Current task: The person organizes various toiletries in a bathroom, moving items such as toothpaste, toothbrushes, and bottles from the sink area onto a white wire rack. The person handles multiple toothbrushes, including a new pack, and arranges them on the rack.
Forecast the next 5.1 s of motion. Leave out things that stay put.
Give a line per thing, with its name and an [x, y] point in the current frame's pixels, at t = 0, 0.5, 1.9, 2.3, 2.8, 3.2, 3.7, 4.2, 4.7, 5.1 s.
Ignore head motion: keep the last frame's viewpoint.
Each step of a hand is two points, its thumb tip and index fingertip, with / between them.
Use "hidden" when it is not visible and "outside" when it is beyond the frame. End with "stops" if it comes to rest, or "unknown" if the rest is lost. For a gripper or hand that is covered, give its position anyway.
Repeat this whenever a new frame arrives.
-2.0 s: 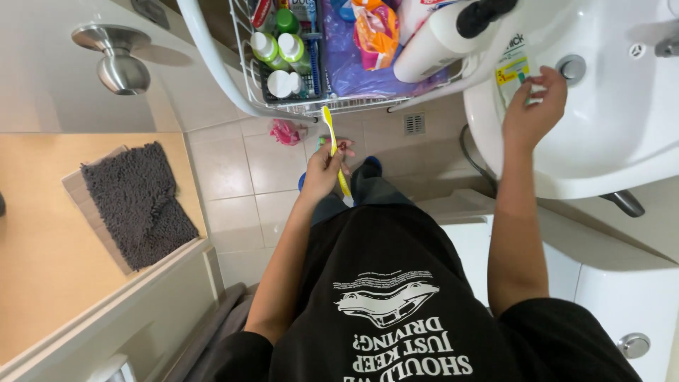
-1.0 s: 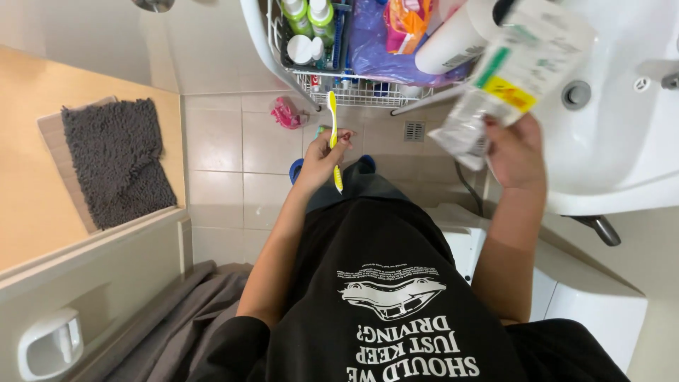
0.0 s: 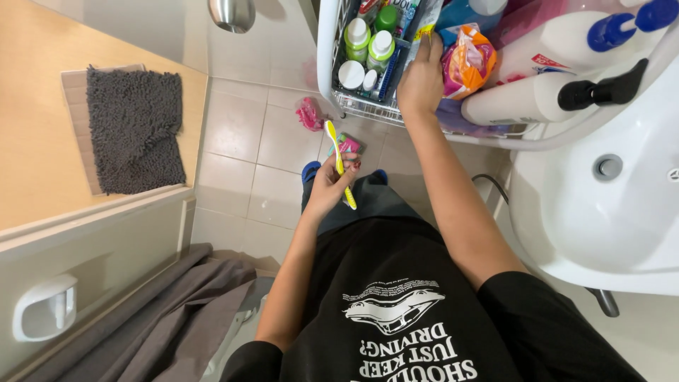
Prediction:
yellow and white toothbrush: [339, 163] [342, 169] [345, 187] [379, 202] [371, 202] [376, 204] [372, 204] [382, 212] [394, 224] [409, 234]
toothbrush pack with green toothbrushes: hidden hidden [368, 97] [368, 97] [368, 95] [363, 90] [361, 86] [362, 91] [400, 168] [387, 240]
purple and blue toothbrush: hidden hidden hidden [376, 90] hidden hidden hidden hidden [392, 168] [384, 240]
left hand: [355, 170]/[355, 156] [357, 175]/[358, 160] [348, 188]/[356, 183] [360, 154]/[357, 140] [363, 91]/[359, 66] [360, 87]/[347, 63] [360, 83]/[348, 64] [354, 73]/[343, 64] [383, 172]/[385, 156] [370, 241]/[383, 225]
right hand: [416, 65]/[426, 34] [403, 64]/[418, 39] [352, 201]/[344, 199] [372, 207]/[368, 204] [366, 206]/[361, 203] [370, 207]/[366, 203] [367, 207]/[365, 203] [376, 215]/[373, 210] [388, 225]/[381, 223] [395, 227]/[392, 233]

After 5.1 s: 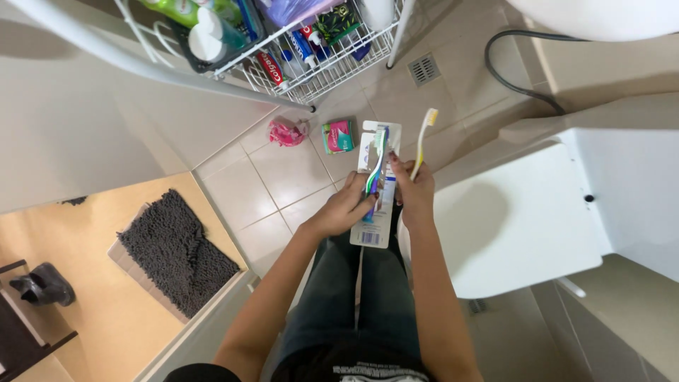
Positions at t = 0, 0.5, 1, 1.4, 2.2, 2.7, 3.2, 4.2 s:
yellow and white toothbrush: [419, 155] [414, 151] [396, 153] [411, 151] [389, 172] [389, 167] [381, 170] [385, 159]
toothbrush pack with green toothbrushes: [376, 184] [370, 198] [350, 211] [355, 216] [345, 237] [346, 239] [340, 241] [342, 232]
purple and blue toothbrush: [375, 186] [377, 187] [369, 197] [381, 199] [370, 227] [372, 224] [367, 226] [371, 213]
left hand: [373, 198]/[375, 168] [370, 211]/[371, 187] [351, 209]/[357, 196] [361, 217]/[359, 193] [320, 172]/[345, 194] [326, 188]/[348, 185] [315, 181]/[347, 184] [337, 192]/[344, 175]
right hand: [394, 160]/[401, 169] [380, 179]/[401, 161] [371, 183]/[385, 174] [382, 181]/[394, 161] [374, 205]/[377, 190] [376, 200]/[378, 186] [372, 203]/[374, 189] [377, 190]/[376, 179]

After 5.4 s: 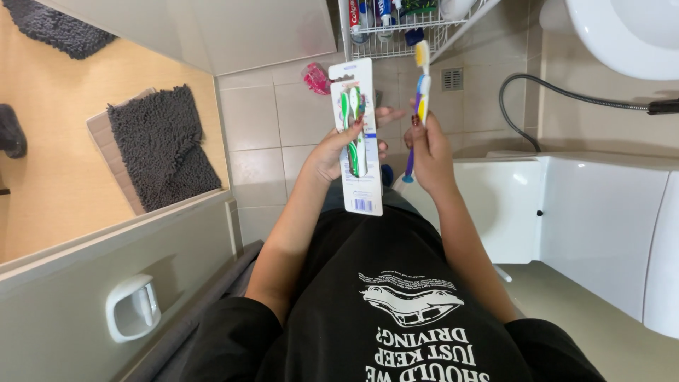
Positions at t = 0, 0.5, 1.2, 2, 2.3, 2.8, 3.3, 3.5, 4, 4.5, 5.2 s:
yellow and white toothbrush: [423, 98] [431, 103] [393, 88] [366, 112] [371, 137] [370, 132] [361, 121] [355, 113] [361, 119] [363, 127] [361, 99]
toothbrush pack with green toothbrushes: [356, 137] [366, 166] [367, 134] [357, 132] [355, 133] [353, 139] [353, 129] [353, 120] [359, 127] [356, 116] [354, 105]
purple and blue toothbrush: [416, 127] [398, 101] [342, 64] [336, 63] [342, 61] [332, 71] [322, 77] [319, 57] [333, 65] [322, 64] [313, 78]
left hand: [361, 125]/[386, 112] [376, 157]/[391, 158] [339, 97]/[381, 109] [334, 96]/[368, 112] [332, 91]/[369, 110] [328, 98]/[366, 114] [329, 98]/[360, 113] [325, 93]/[360, 102] [334, 96]/[365, 107] [331, 83]/[363, 98] [339, 80]/[363, 88]
right hand: [414, 124]/[411, 103] [418, 120]/[411, 110] [382, 101]/[381, 103] [361, 127]/[363, 126] [362, 147]/[357, 144] [362, 146]/[359, 143] [355, 131]/[369, 142] [351, 122]/[370, 133] [352, 96]/[346, 78] [360, 95]/[358, 78] [380, 142]/[390, 126]

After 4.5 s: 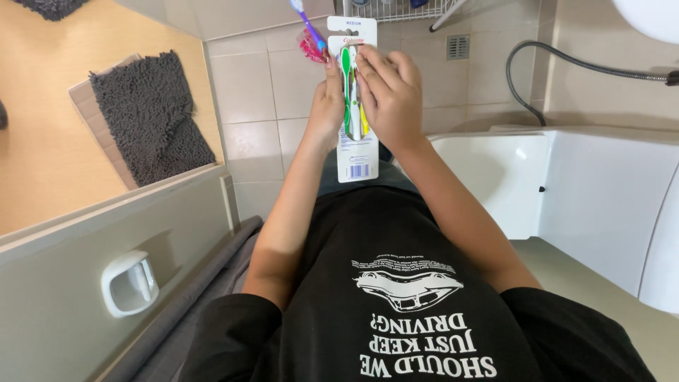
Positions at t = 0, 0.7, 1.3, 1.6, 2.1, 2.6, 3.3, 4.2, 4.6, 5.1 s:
yellow and white toothbrush: [363, 111] [360, 80] [392, 60] [381, 21] hidden hidden hidden hidden hidden hidden
toothbrush pack with green toothbrushes: [355, 100] [352, 87] [386, 67] [375, 29] [349, 11] [349, 11] hidden hidden hidden hidden
purple and blue toothbrush: [318, 40] [308, 56] [308, 124] [306, 140] [319, 112] [347, 93] [373, 59] [363, 47] [359, 47] [350, 52]
left hand: [329, 62]/[363, 78] [337, 58]/[362, 67] [332, 134]/[336, 132] [314, 157]/[322, 152] [325, 134]/[336, 128] [328, 133]/[339, 123] [372, 89]/[375, 73] [381, 72]/[370, 52] [379, 70]/[363, 51] [373, 73]/[356, 54]
right hand: [360, 77]/[359, 57] [380, 127]/[391, 109] [394, 96]/[389, 98] [379, 47]/[376, 50] [351, 57]/[360, 39] [339, 99]/[338, 92] outside outside outside outside

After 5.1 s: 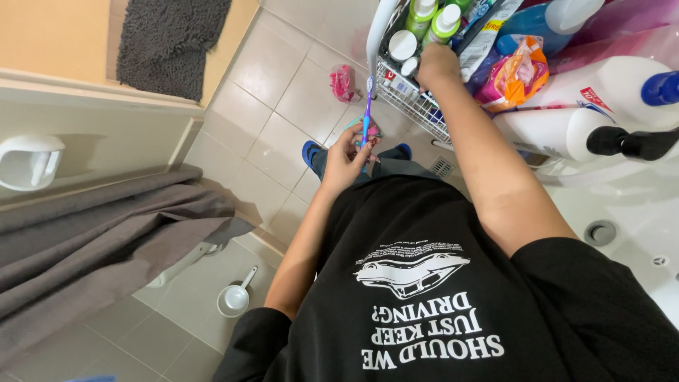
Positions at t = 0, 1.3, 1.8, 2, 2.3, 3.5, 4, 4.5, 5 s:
purple and blue toothbrush: [366, 120] [383, 101] [395, 94] [392, 96] [397, 96] [389, 97] [388, 108] [383, 98] [378, 96]
clear plastic toothbrush cap: hidden [410, 104] [423, 112] [422, 115] [424, 115] [419, 113] [417, 120] [417, 117] [424, 118]
left hand: [370, 144]/[369, 124] [388, 118]/[390, 109] [408, 115]/[414, 103] [407, 118]/[412, 103] [409, 119]/[418, 102] [406, 112]/[412, 100] [409, 125]/[414, 107] [408, 118]/[418, 103] [408, 119]/[419, 103]
right hand: [423, 78]/[427, 71] [415, 111]/[417, 96] [423, 124]/[434, 101] [424, 131]/[427, 102] [425, 125]/[431, 105] [425, 128]/[423, 103] [425, 137]/[427, 113] [423, 129]/[428, 97] [425, 132]/[428, 99]

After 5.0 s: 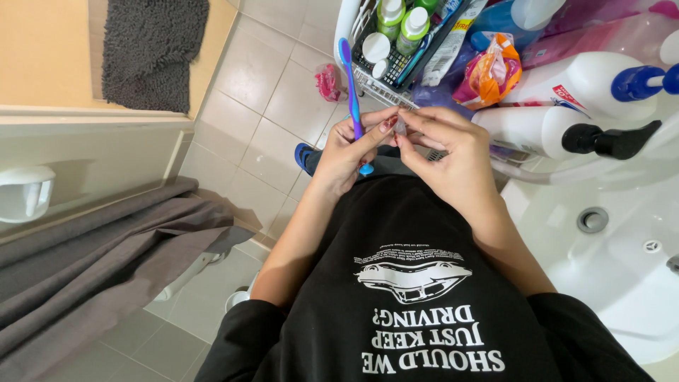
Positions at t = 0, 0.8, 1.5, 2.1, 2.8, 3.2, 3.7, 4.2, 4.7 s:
purple and blue toothbrush: [354, 107] [350, 115] [347, 123] [354, 128] [362, 128] [363, 132] [368, 136] [363, 141] [363, 142]
clear plastic toothbrush cap: [400, 126] [395, 126] [385, 120] [383, 130] [390, 132] [391, 135] [394, 132] [388, 133] [386, 135]
left hand: [385, 127]/[396, 111] [390, 129]/[393, 108] [371, 117]/[386, 103] [366, 127]/[381, 145] [375, 125]/[391, 149] [376, 128]/[391, 148] [381, 123]/[395, 136] [375, 129]/[385, 144] [367, 123]/[397, 138]
right hand: [401, 141]/[401, 109] [394, 143]/[397, 112] [390, 135]/[392, 110] [387, 143]/[383, 119] [389, 144]/[392, 124] [391, 144]/[394, 129] [392, 137]/[392, 124] [390, 138]/[388, 127] [400, 146]/[390, 129]

